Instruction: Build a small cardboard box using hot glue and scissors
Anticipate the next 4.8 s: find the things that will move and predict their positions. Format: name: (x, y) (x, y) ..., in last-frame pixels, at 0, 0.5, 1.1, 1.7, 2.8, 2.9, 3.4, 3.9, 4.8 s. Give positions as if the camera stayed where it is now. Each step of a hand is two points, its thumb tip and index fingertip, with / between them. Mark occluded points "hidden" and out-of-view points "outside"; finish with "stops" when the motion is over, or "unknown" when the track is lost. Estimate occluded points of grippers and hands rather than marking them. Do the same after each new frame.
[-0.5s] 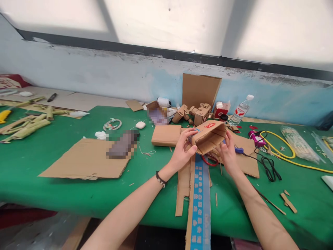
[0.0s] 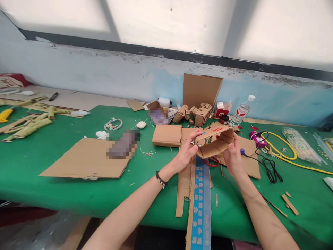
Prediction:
folded cardboard box sleeve with blue and red print: (214, 140) (199, 137) (199, 143) (200, 144) (198, 149) (198, 152) (199, 155) stops
right hand: (228, 143)/(227, 130) (219, 147)/(217, 135) (213, 159)/(221, 134) (210, 157)/(222, 137) (212, 154)/(208, 147) (209, 155)/(208, 143) (206, 156)/(204, 142) stops

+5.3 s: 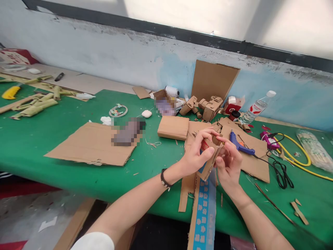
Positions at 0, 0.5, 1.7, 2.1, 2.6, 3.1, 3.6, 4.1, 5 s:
folded cardboard box sleeve with blue and red print: (209, 157) (208, 153) (207, 152) (207, 153) (206, 153) (206, 153) (206, 152) stops
left hand: (216, 149)/(211, 144) (215, 143)/(210, 140) (213, 141)/(208, 139) (212, 141)/(208, 139) (212, 141)/(208, 139) (212, 140)/(207, 139) (211, 139)/(206, 138) (211, 139)/(206, 139) (208, 137)/(205, 136)
right hand: (217, 157)/(223, 145) (218, 153)/(219, 142) (216, 153)/(216, 142) (216, 153)/(214, 142) (216, 153)/(212, 146) (216, 153)/(211, 147) (213, 155)/(220, 142) (214, 154)/(209, 148) (212, 159)/(204, 155)

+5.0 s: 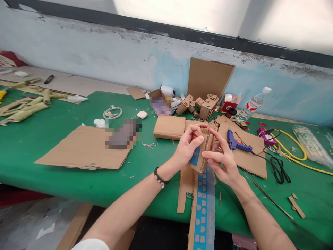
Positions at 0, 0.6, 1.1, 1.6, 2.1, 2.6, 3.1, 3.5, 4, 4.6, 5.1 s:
folded cardboard box sleeve with blue and red print: (200, 150) (199, 148) (198, 146) (199, 146) (199, 146) (198, 146) (203, 149) (205, 151) (204, 149) (203, 147) (209, 152)
left hand: (204, 137)/(200, 135) (202, 133)/(198, 134) (200, 131)/(196, 132) (201, 132)/(197, 132) (200, 130)/(197, 132) (200, 131)/(197, 132) (208, 137)/(201, 136) (209, 139)/(203, 138) (206, 136)/(200, 135) (201, 132)/(199, 131) (214, 149)/(212, 137)
right hand: (209, 158)/(200, 155) (209, 161)/(199, 155) (212, 165)/(203, 151) (209, 162)/(201, 150) (211, 166)/(206, 147) (210, 165)/(199, 158) (207, 156)/(213, 157) (214, 156)/(215, 163) (218, 173)/(216, 174) (212, 162)/(216, 134) (215, 153)/(216, 139)

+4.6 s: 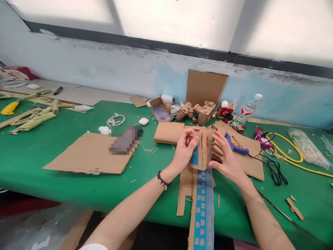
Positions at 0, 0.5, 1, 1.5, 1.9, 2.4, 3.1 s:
folded cardboard box sleeve with blue and red print: (200, 149) (206, 154) (205, 156) (205, 157) (205, 157) (204, 161) (215, 141)
left hand: (198, 136)/(196, 135) (210, 151)/(208, 140) (210, 153)/(205, 146) (209, 153)/(205, 149) (209, 153)/(205, 150) (207, 154)/(207, 151) (208, 166)/(208, 129)
right hand: (209, 163)/(213, 137) (212, 155)/(213, 143) (209, 156)/(213, 146) (209, 156)/(212, 145) (208, 156)/(211, 145) (208, 159)/(211, 147) (227, 147)/(229, 144)

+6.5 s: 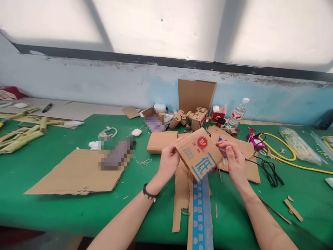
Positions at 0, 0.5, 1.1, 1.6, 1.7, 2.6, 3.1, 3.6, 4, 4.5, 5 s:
folded cardboard box sleeve with blue and red print: (199, 153) (209, 163) (205, 174) (205, 173) (205, 173) (204, 173) (204, 173) (204, 172) (205, 173) stops
left hand: (188, 147)/(190, 140) (199, 194)/(208, 148) (216, 154)/(209, 158) (217, 154)/(210, 157) (216, 154)/(210, 156) (217, 155)/(210, 158) (216, 154)/(208, 158) (216, 155)/(208, 158) (212, 152)/(210, 158) (216, 170)/(210, 154) (215, 161)/(209, 154)
right hand: (224, 147)/(217, 145) (219, 151)/(215, 154) (215, 164)/(213, 162) (216, 159)/(215, 161) stops

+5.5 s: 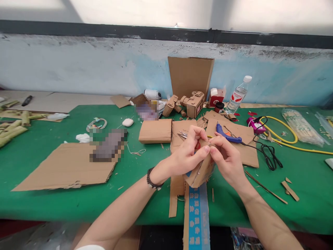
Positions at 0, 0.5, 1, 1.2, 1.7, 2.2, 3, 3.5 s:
folded cardboard box sleeve with blue and red print: (199, 163) (199, 164) (198, 164) (198, 164) (203, 154) (200, 154) (193, 161) (193, 160)
left hand: (210, 145)/(202, 141) (212, 144)/(202, 141) (214, 142)/(202, 140) (212, 143)/(204, 139) (209, 152)/(212, 128) (210, 154)/(216, 134) (205, 145)/(198, 147) (204, 144)/(198, 147)
right hand: (208, 148)/(209, 152) (209, 148)/(207, 152) (208, 149)/(205, 153) (208, 148)/(206, 153) (217, 144)/(213, 146) (215, 145)/(212, 148) (205, 151)/(202, 154) (204, 150)/(202, 154)

